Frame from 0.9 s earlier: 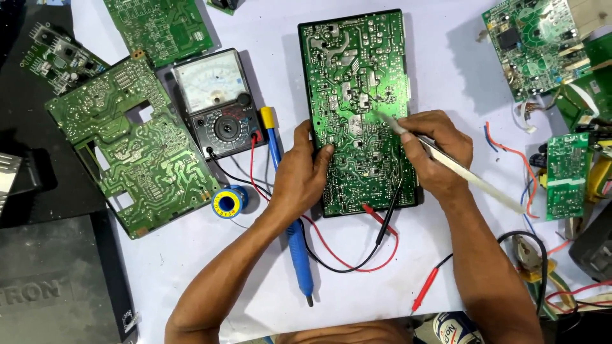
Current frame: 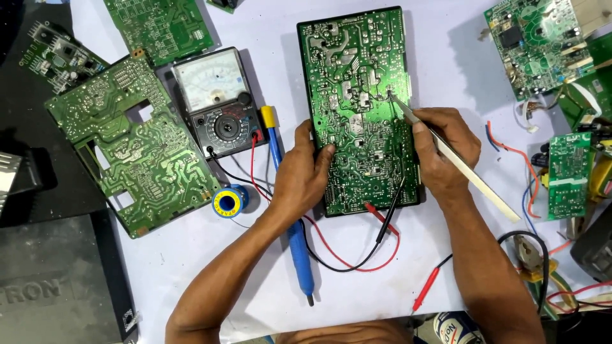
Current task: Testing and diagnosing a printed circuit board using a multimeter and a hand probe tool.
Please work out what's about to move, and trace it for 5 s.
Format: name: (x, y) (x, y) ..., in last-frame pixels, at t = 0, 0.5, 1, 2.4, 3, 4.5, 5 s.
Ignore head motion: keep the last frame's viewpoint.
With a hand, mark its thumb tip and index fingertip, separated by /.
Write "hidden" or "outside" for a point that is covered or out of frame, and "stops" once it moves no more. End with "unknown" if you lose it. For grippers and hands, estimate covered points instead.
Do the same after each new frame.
long metal tweezers: (455, 159) (432, 162) (428, 162) (413, 168) (430, 173) stops
right hand: (418, 122)/(418, 119) (393, 133)/(394, 126) (390, 134)/(390, 126) (366, 151)/(363, 136) (373, 156)/(370, 149) (375, 161)/(372, 155) (376, 163)/(374, 158)

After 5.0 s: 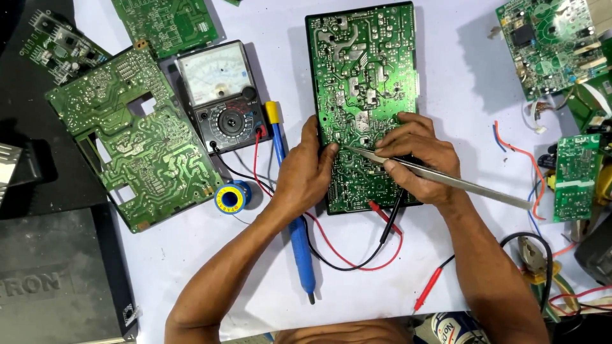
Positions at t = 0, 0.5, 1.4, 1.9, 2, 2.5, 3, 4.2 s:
long metal tweezers: (438, 177) (443, 175) (450, 175) (463, 169) (457, 171) (451, 172) (475, 163) (477, 162)
right hand: (382, 161)/(379, 156) (379, 168)/(376, 164) (384, 175)/(380, 173) (393, 162)/(389, 158) (393, 167)/(389, 163) (386, 171)/(380, 166) (410, 147)/(407, 143) (418, 137)/(414, 135)

